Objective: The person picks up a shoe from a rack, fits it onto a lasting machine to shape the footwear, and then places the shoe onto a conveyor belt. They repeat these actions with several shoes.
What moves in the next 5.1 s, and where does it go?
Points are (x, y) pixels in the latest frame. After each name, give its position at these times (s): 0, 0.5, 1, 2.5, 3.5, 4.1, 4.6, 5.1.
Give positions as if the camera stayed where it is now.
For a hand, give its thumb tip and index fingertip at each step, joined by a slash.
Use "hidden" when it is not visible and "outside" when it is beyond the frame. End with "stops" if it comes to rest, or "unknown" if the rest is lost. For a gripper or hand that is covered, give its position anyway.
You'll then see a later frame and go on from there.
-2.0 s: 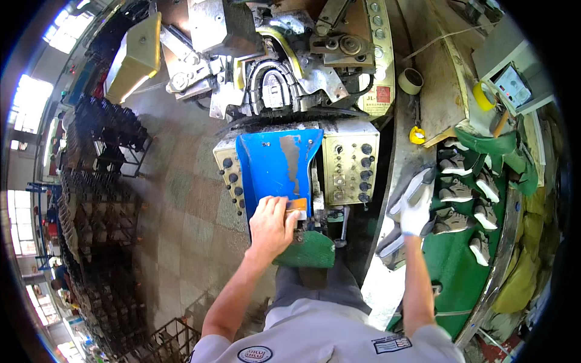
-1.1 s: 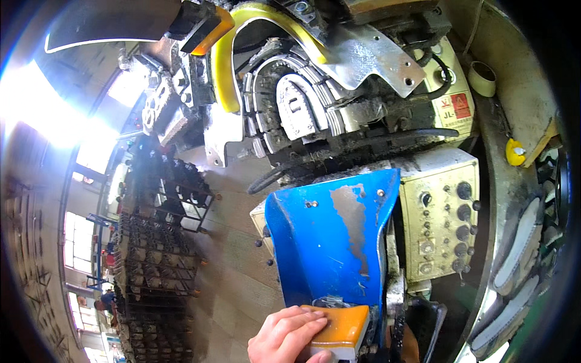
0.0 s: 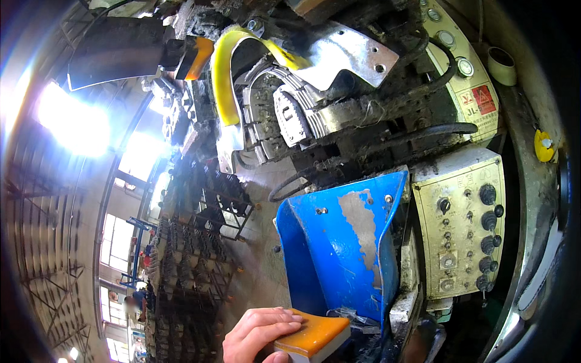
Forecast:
grey and black sneaker: hidden hidden hidden hidden hidden (338, 306) (298, 197) (308, 190)
left hand: (292, 361)/(296, 327) (287, 358)/(292, 326) (289, 359)/(293, 327) (273, 325)/(280, 314) (313, 296)/(307, 296) (280, 218)/(308, 210) (262, 195)/(273, 183) (290, 196)/(317, 192)
right hand: (395, 315)/(393, 315) (397, 313)/(396, 313) (399, 313)/(397, 313) outside unknown

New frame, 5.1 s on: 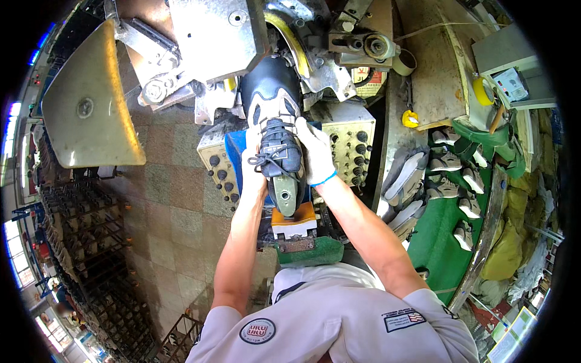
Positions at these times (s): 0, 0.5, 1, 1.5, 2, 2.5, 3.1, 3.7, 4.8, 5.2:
grey and black sneaker: (276, 136) (275, 137) (280, 145) (279, 156) (246, 148) (249, 141) (253, 134) hidden hidden hidden
grey and black sneaker: (463, 235) (463, 235) (463, 235) (463, 235) (463, 235) (462, 241) (458, 236) (326, 191) (275, 140) (276, 137)
left hand: (253, 137)/(271, 134) (256, 138)/(268, 136) (248, 133)/(272, 134) (242, 144)/(257, 144) (273, 155)/(244, 143) (247, 145)/(226, 148) (270, 153)/(254, 147) (272, 161)/(272, 143) (247, 135)/(268, 133) (250, 132)/(270, 134)
right hand: (300, 121)/(286, 122) (299, 121)/(284, 123) (302, 117)/(286, 126) (314, 133)/(301, 134) (432, 223)/(426, 222) (460, 239)/(453, 245) (458, 249)/(457, 230) (354, 179)/(339, 171) (297, 125)/(289, 118) (300, 125)/(291, 124)

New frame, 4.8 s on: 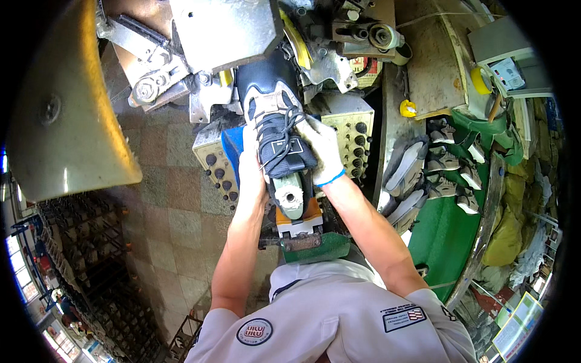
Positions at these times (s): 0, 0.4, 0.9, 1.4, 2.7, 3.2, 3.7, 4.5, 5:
grey and black sneaker: hidden hidden hidden hidden (313, 304) (446, 276) (435, 266) (450, 274) hidden
grey and black sneaker: (441, 186) (441, 186) (441, 186) (441, 186) (441, 186) (441, 186) (441, 186) (442, 212) (337, 185)
left hand: (246, 132)/(267, 129) (248, 129)/(269, 130) (245, 126)/(268, 131) (253, 140)/(264, 136) (272, 279)/(280, 248) (442, 219)/(433, 216) (423, 226)/(415, 221) (403, 192)/(397, 187) (303, 146)/(303, 146)
right hand: (299, 120)/(289, 113) (302, 119)/(291, 119) (297, 117)/(287, 121) (312, 117)/(301, 122) (349, 234)/(302, 207) (447, 259)/(436, 210) (442, 235)/(437, 234) (452, 221)/(443, 205) (372, 176)/(353, 164)

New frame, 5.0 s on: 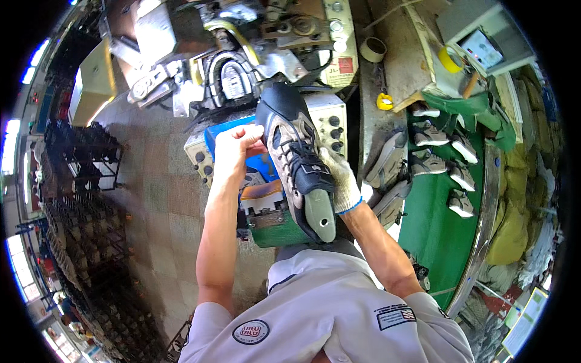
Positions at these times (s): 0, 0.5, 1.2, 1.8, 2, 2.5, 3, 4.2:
grey and black sneaker: hidden hidden hidden hidden hidden (259, 185) (260, 190) (356, 203)
grey and black sneaker: (295, 162) (242, 126) (242, 119) (246, 127) (247, 127) (260, 124) stops
left hand: (261, 128)/(262, 129) (207, 117)/(206, 107) (221, 124)/(242, 125) (226, 128)/(244, 134) (224, 125)/(243, 134) (259, 198)/(240, 199) (260, 211)/(249, 207) (393, 199)/(389, 189)
right hand: (323, 148)/(308, 141) (263, 113)/(255, 105) (260, 111)/(253, 112) (259, 108)/(253, 119) (260, 108)/(254, 117) (358, 164)/(351, 154) (334, 176)/(338, 161) (389, 231)/(419, 209)

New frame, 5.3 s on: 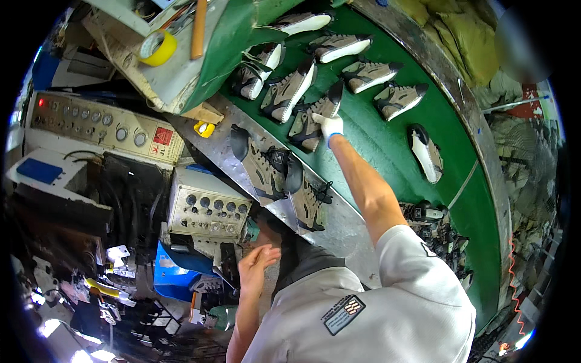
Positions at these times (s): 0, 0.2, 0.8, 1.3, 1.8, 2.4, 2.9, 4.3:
grey and black sneaker: (316, 118) (301, 138) (171, 306) (144, 308) (138, 305) (139, 301) (139, 299) (139, 310)
left hand: (265, 251)/(270, 247) (228, 256)/(233, 249) (157, 291)/(157, 285) (144, 304)/(138, 296) (140, 298)/(139, 290) (144, 296)/(149, 285) (147, 292)/(152, 280) (225, 281)/(229, 278)
right hand: (314, 114)/(320, 112) (319, 140)/(309, 130) (172, 282)/(169, 273) (141, 289)/(140, 279) (140, 285)/(136, 276) (141, 276)/(140, 273) (144, 272)/(148, 274) (190, 270)/(194, 252)

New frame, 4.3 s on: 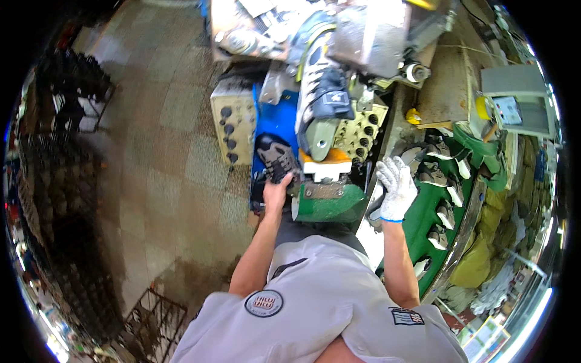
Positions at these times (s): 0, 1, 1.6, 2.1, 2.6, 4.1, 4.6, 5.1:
grey and black sneaker: (277, 160) (336, 191) (431, 216) (444, 230) (439, 243) (412, 272) stops
grey and black sneaker: (438, 237) (438, 237) (438, 237) (438, 237) (438, 237) (443, 242) (423, 194) (345, 132)
left hand: (289, 176)/(277, 176) (308, 243)/(300, 191) (444, 193)/(435, 195) (458, 232)/(456, 222) (449, 247)/(447, 236) (396, 214)/(392, 207) (423, 159)/(415, 152) (305, 106)/(295, 91)
right hand: (404, 167)/(396, 158) (339, 248)/(371, 165) (410, 231)/(443, 212) (424, 235)/(443, 233) (429, 244)/(436, 246) (439, 244)/(438, 236) (430, 195)/(422, 185) (370, 121)/(353, 109)

